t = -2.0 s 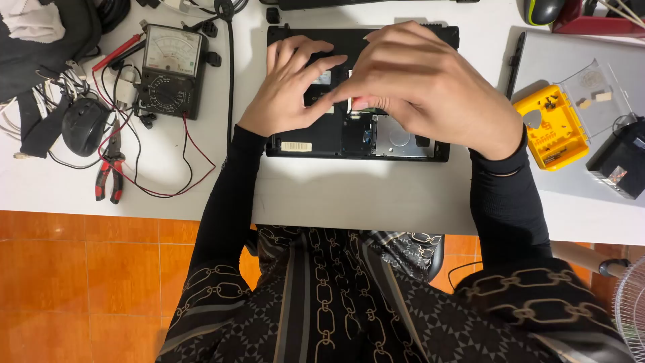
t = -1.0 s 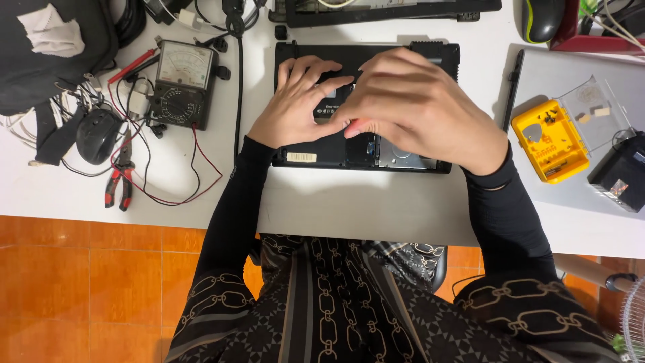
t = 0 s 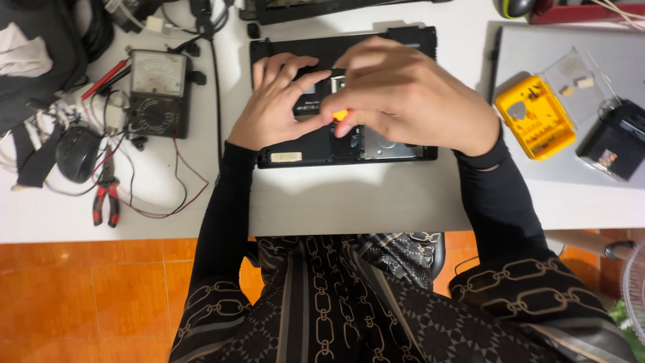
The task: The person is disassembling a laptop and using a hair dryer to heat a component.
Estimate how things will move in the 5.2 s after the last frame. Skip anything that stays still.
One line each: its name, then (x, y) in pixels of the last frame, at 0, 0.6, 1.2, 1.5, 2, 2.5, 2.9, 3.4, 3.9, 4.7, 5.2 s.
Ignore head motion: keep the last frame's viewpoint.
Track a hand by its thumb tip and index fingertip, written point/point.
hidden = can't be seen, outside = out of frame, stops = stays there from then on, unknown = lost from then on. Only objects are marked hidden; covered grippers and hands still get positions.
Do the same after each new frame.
yellow-handled screwdriver: (340, 115) (351, 108) (348, 91) (333, 107) (330, 97) (331, 95) (330, 96) (330, 98) (328, 101) (336, 79) hidden
left hand: (331, 122)/(327, 74) (327, 116)/(331, 72) (329, 113)/(323, 74) (318, 116)/(318, 75) (328, 118)/(319, 76) (319, 135)/(312, 91) (329, 145)/(319, 86) (345, 145)/(324, 84) (343, 144)/(325, 79) (345, 136)/(336, 120) (365, 134)/(337, 67)
right hand: (335, 134)/(326, 117) (349, 130)/(350, 113) (347, 116)/(343, 92) (339, 122)/(337, 106) (337, 108)/(326, 93) (333, 110)/(325, 91) (331, 114)/(320, 93) (328, 113)/(320, 98) (327, 114)/(319, 100) (339, 99)/(343, 84) unknown

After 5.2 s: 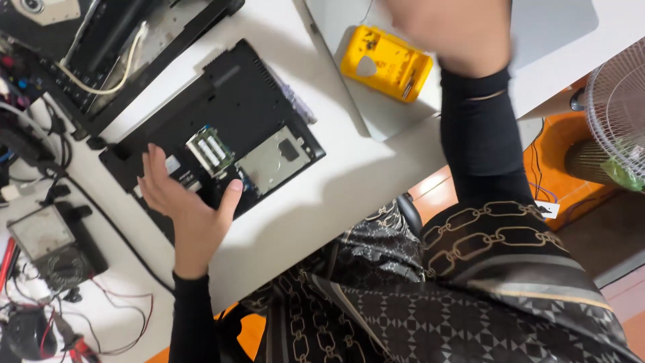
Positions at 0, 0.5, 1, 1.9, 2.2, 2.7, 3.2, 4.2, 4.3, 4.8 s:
yellow-handled screwdriver: hidden hidden hidden outside outside (227, 121) (204, 175) (222, 194) stops
left hand: (243, 184)/(170, 149) (366, 95)/(362, 87) (378, 87)/(373, 75) (341, 113)/(335, 104) (224, 154)/(223, 153) (85, 208)/(108, 202) (89, 219)/(108, 208) (100, 217)/(119, 200) (102, 217)/(119, 200) (106, 215)/(124, 198)

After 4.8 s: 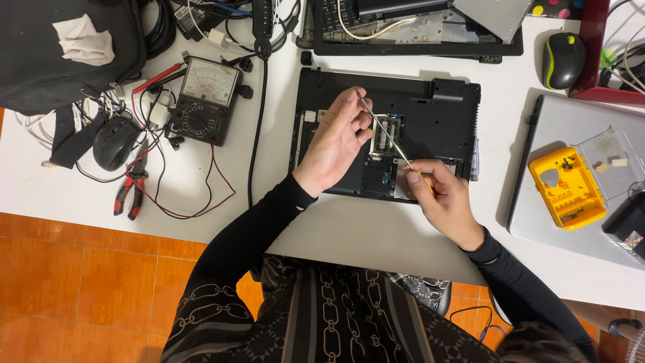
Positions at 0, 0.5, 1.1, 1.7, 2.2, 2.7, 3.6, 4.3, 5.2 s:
yellow-handled screwdriver: (399, 150) (392, 152) (397, 153) (399, 153) (400, 155) (416, 153) (441, 149) (428, 99) (412, 106)
left hand: (349, 97)/(364, 97) (352, 105)/(361, 102) (354, 109)/(360, 106) (355, 107)/(357, 104) (355, 110)/(359, 104) (358, 112)/(357, 108) (364, 120)/(362, 116) (362, 115)/(363, 108) (365, 128)/(363, 125)
right hand: (411, 177)/(409, 169) (418, 179)/(403, 182) (425, 178)/(409, 183) (424, 180)/(409, 181) (419, 182)/(413, 177) (435, 175)/(432, 165) (486, 167)/(482, 167) (509, 117)/(512, 110) (544, 125)/(533, 117)

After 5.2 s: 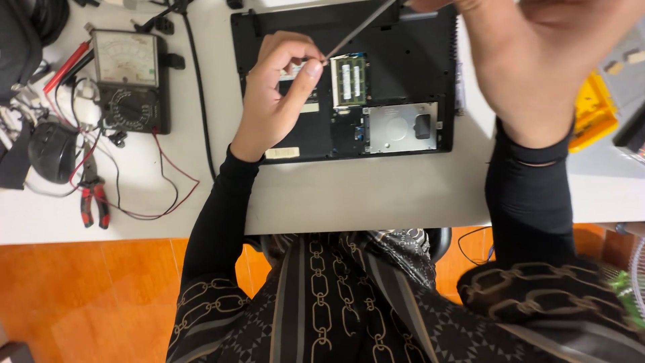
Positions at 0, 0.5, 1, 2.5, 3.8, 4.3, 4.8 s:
yellow-handled screwdriver: (368, 22) (375, 34) hidden hidden (604, 87) (454, 93) (454, 93)
left hand: (320, 66)/(318, 63) (334, 81)/(330, 75) (358, 64)/(352, 59) (599, 62)/(584, 53) (194, 7)/outside (205, 9)/outside (195, 14)/outside
right hand: (544, 6)/outside (480, 10)/(476, 10) (592, 8)/(589, 11) outside (520, 85)/(538, 108) (494, 74)/(510, 70) outside

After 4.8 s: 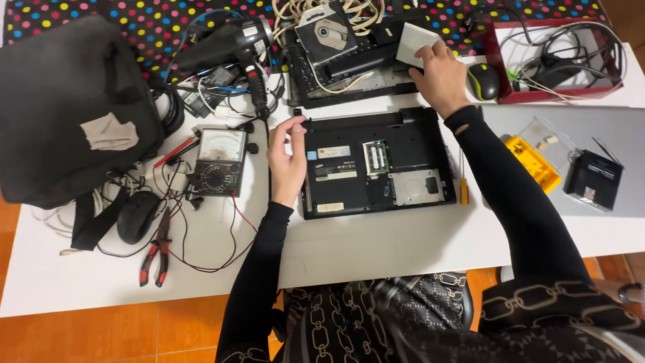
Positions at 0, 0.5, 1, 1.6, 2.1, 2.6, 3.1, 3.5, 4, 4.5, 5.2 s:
flat silver drive cover plate: (415, 44) (416, 40) (321, 111) (271, 135) (275, 133) (305, 132) (346, 152) (356, 160) (356, 161) (372, 162) (373, 165)
optical drive with black bezel: (328, 32) (328, 32) (328, 32) (331, 39) (333, 27) (421, 82) (424, 141) (419, 149) (414, 163) (407, 176) (397, 178)
left hand: (298, 128)/(302, 120) (299, 127)/(302, 119) (274, 128)/(301, 106) (230, 134)/(249, 98) (233, 131)/(259, 98) (246, 129)/(302, 92) (291, 139)/(356, 122) (341, 153)/(374, 144) (336, 152)/(333, 151) (377, 195)/(367, 164) (388, 193)/(388, 184)
right hand: (412, 71)/(419, 55) (427, 57)/(430, 58) (357, 143)/(349, 136) (323, 48)/(337, 22) (318, 43)/(340, 5) (476, 61)/(396, 60) (482, 129)/(442, 122) (454, 143)/(434, 136) (443, 148)/(425, 142) (433, 160)/(419, 156) (409, 189)/(454, 137)

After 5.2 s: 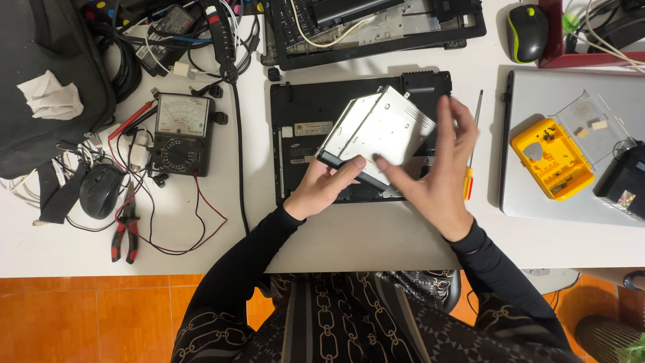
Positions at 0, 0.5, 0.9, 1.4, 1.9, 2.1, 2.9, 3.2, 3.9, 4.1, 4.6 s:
flat silver drive cover plate: (346, 126) (353, 139) (345, 166) (345, 163) (347, 172) (348, 173) stops
optical drive with black bezel: (381, 136) (373, 150) (363, 177) (363, 184) (360, 185) (361, 186) (361, 185) (361, 185) (363, 187) stops
left hand: (360, 163)/(365, 147) (310, 145)/(358, 134) (335, 169)/(367, 130) (325, 170)/(366, 126) (329, 181)/(373, 142) (330, 183)/(375, 144) (332, 183)/(375, 145) (331, 184)/(375, 145) (331, 187)/(378, 148) (331, 188)/(381, 149) (331, 192)/(381, 154)
right hand: (385, 159)/(449, 96) (361, 192)/(397, 115) (355, 218)/(374, 152) (354, 221)/(375, 168) (354, 220)/(371, 169) (355, 219)/(372, 169) (353, 222)/(374, 170) (353, 220)/(374, 170) (354, 220)/(375, 170) (355, 220)/(376, 169) (353, 222)/(368, 171)

